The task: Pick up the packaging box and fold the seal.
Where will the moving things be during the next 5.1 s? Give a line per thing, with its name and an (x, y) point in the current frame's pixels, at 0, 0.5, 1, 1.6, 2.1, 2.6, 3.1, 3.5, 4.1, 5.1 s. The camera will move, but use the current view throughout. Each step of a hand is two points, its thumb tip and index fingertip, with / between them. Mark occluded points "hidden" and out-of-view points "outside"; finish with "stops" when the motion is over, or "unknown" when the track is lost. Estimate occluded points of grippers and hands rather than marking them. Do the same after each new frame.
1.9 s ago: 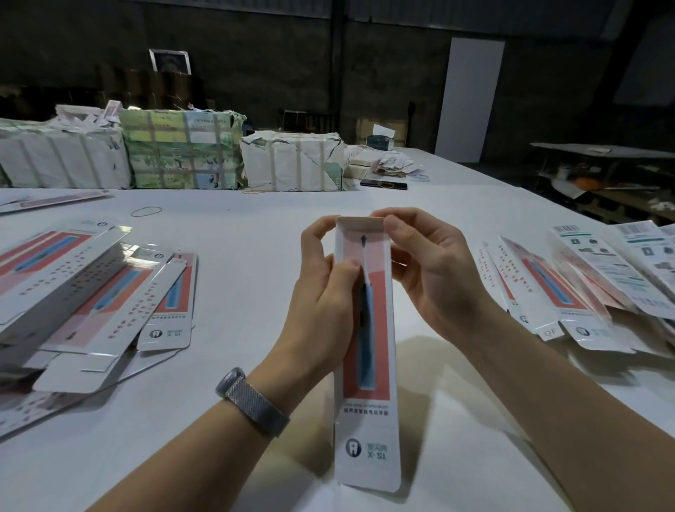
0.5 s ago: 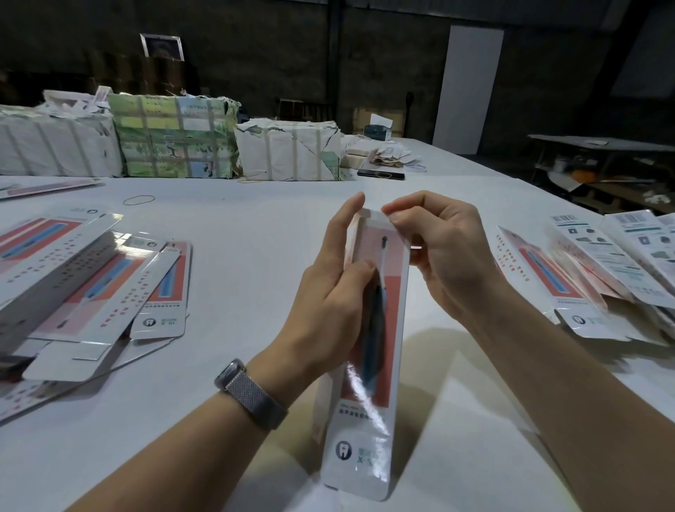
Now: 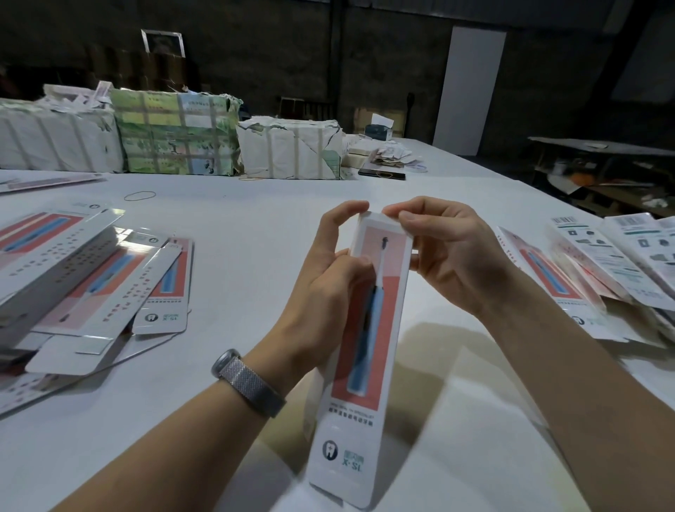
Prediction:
pink and white toothbrush box: (362, 354) (364, 354) (367, 338) (397, 287) (629, 210) outside hidden hidden hidden hidden
pink and white toothbrush box: hidden hidden hidden hidden hidden hidden hidden hidden (45, 276) (316, 297)
left hand: (370, 257)/(378, 204) (364, 249)/(372, 209) (359, 239)/(361, 207) (366, 231)/(321, 197) (349, 220)/(338, 193) (364, 238)/(378, 246) (304, 237)/(316, 233) (226, 228)/(228, 204) (128, 241)/(112, 207) (296, 214)/(354, 230)
right hand: (400, 217)/(385, 220) (403, 199)/(379, 218) (408, 186)/(369, 206) (341, 264)/(355, 193) (609, 171)/(612, 159) (652, 213)/(653, 194) (317, 231)/(304, 228) (324, 240)/(309, 237) (301, 240)/(286, 236) (335, 235)/(336, 172)

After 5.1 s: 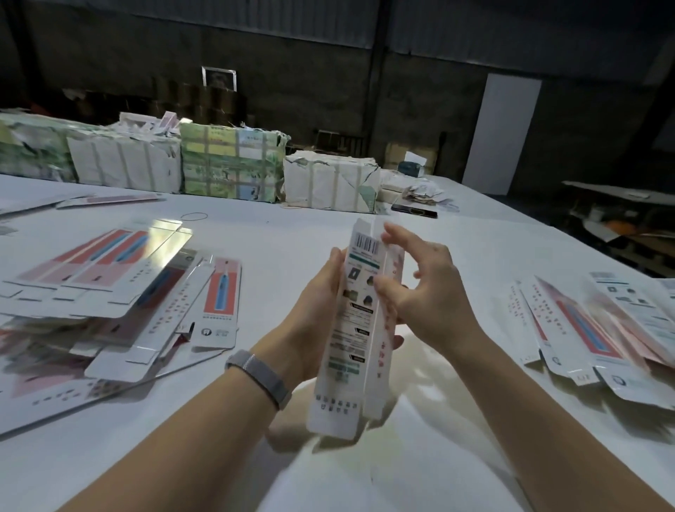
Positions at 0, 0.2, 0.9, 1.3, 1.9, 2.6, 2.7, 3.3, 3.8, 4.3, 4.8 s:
pink and white toothbrush box: (356, 329) (355, 339) (373, 357) (376, 342) (362, 342) (369, 356) (369, 354) (376, 364) (385, 372) (386, 378) (390, 374)
left hand: (346, 251)/(398, 271) (367, 260)/(400, 268) (383, 273)/(409, 294) (362, 261)/(365, 229) (356, 269)/(361, 229) (365, 274)/(379, 243) (367, 274)/(379, 242) (375, 274)/(388, 247) (388, 273)/(393, 240) (387, 276)/(388, 241) (395, 286)/(396, 232)
right hand: (377, 273)/(384, 216) (380, 262)/(387, 229) (409, 253)/(429, 251) (402, 246)/(412, 222) (370, 271)/(376, 237) (383, 273)/(381, 257) (383, 274)/(385, 252) (404, 248)/(398, 258) (400, 257)/(393, 258) (399, 257)/(395, 260) (411, 246)/(401, 256)

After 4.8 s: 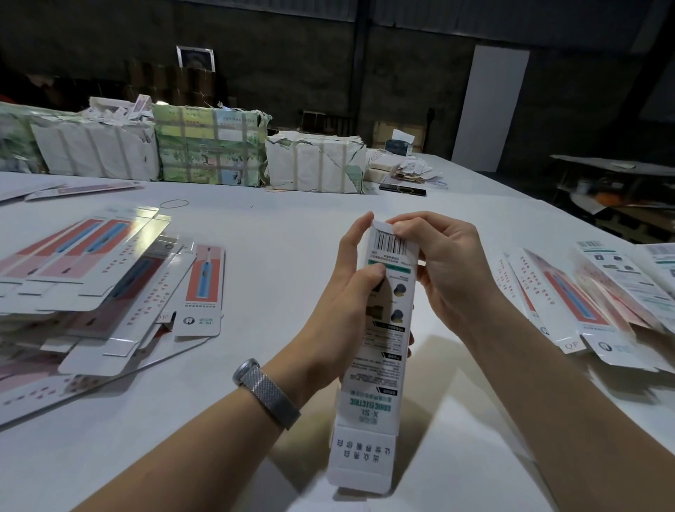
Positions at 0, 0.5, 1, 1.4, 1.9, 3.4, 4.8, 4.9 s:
pink and white toothbrush box: (378, 354) (372, 350) (365, 352) (379, 325) (549, 253) (620, 296) stops
pink and white toothbrush box: hidden hidden hidden hidden hidden (190, 286) (293, 244) (314, 264)
left hand: (381, 263)/(380, 207) (372, 263)/(374, 209) (371, 261)/(378, 221) (364, 233)/(360, 196) (361, 233)/(372, 192) (246, 288)/(234, 263) (267, 189)/(267, 136) (275, 201)/(272, 158)
right hand: (396, 222)/(386, 233) (398, 214)/(378, 231) (400, 207)/(374, 225) (414, 188)/(384, 189) (490, 199)/(492, 172) (346, 246)/(330, 255) (351, 238)/(340, 234) (348, 236)/(330, 236)

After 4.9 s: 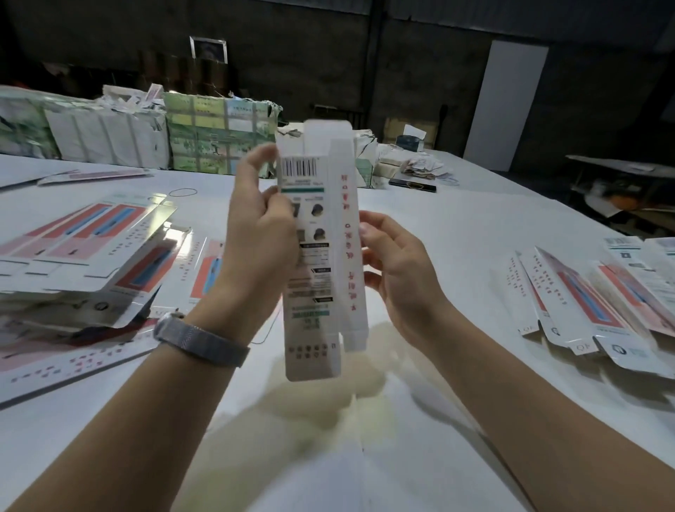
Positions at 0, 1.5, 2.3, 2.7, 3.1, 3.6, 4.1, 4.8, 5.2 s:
pink and white toothbrush box: (322, 253) (316, 295) (334, 317) (350, 326) (369, 337) (361, 324) (371, 333) (381, 344) (384, 343)
left hand: (283, 187)/(282, 143) (331, 200)/(382, 230) (337, 216)/(373, 232) (363, 252)/(376, 240) (375, 230)/(368, 191) (358, 232)/(367, 213) (365, 236)/(355, 197) (378, 240)/(386, 208) (383, 240)/(384, 195)
right hand: (357, 226)/(338, 225) (352, 238)/(366, 192) (352, 244)/(362, 199) (376, 222)/(401, 219) (381, 217)/(408, 191) (382, 217)/(367, 212) (389, 223)/(395, 206) (394, 230)/(384, 229) (390, 221)/(385, 229)

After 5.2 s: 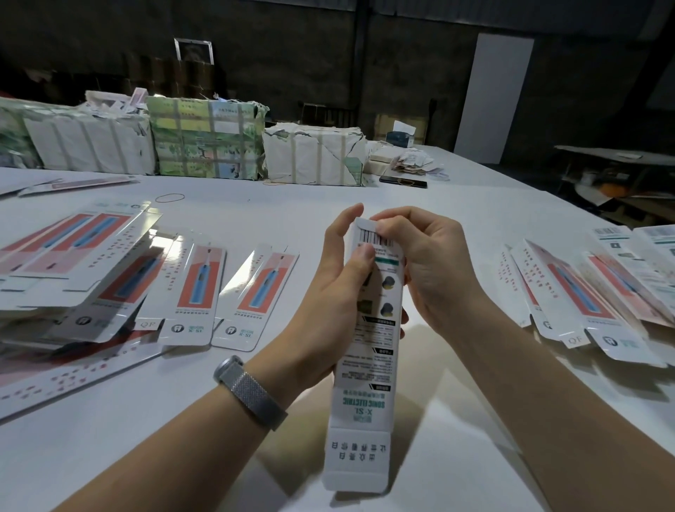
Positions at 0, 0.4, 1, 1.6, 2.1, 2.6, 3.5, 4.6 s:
pink and white toothbrush box: (367, 354) (371, 354) (357, 347) (440, 300) outside (646, 306) stops
pink and white toothbrush box: (256, 295) (256, 295) (256, 295) (256, 295) (256, 295) (256, 295) (309, 282) (333, 287)
left hand: (369, 242)/(368, 196) (372, 243)/(373, 200) (352, 232)/(359, 205) (386, 219)/(354, 174) (359, 256)/(366, 243) (368, 258)/(389, 257) (302, 287)/(306, 259) (321, 219)/(378, 246)
right hand: (376, 222)/(371, 230) (392, 214)/(379, 229) (408, 193)/(356, 211) (353, 238)/(363, 190) (583, 277)/(591, 264) (422, 225)/(415, 231) (351, 258)/(338, 261) (336, 262)/(329, 231)

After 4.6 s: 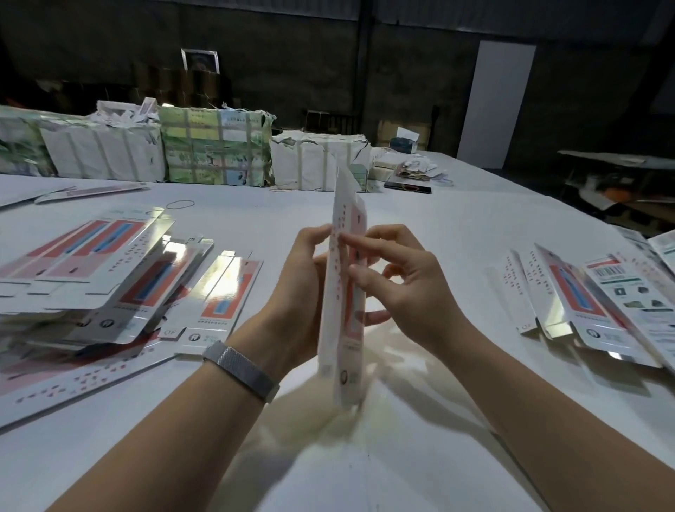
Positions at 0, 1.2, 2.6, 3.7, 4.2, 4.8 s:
pink and white toothbrush box: (345, 290) (389, 339) (364, 321) (372, 339) (378, 353) (386, 367)
left hand: (332, 224)/(387, 251) (394, 252)/(426, 290) (355, 233)/(346, 198) (362, 237)/(345, 205) (379, 257)/(378, 222) (389, 268)/(392, 225)
right hand: (347, 266)/(341, 237) (409, 210)/(443, 223) (376, 248)/(381, 205) (385, 256)/(395, 213) (400, 221)/(412, 241) (396, 241)/(395, 246)

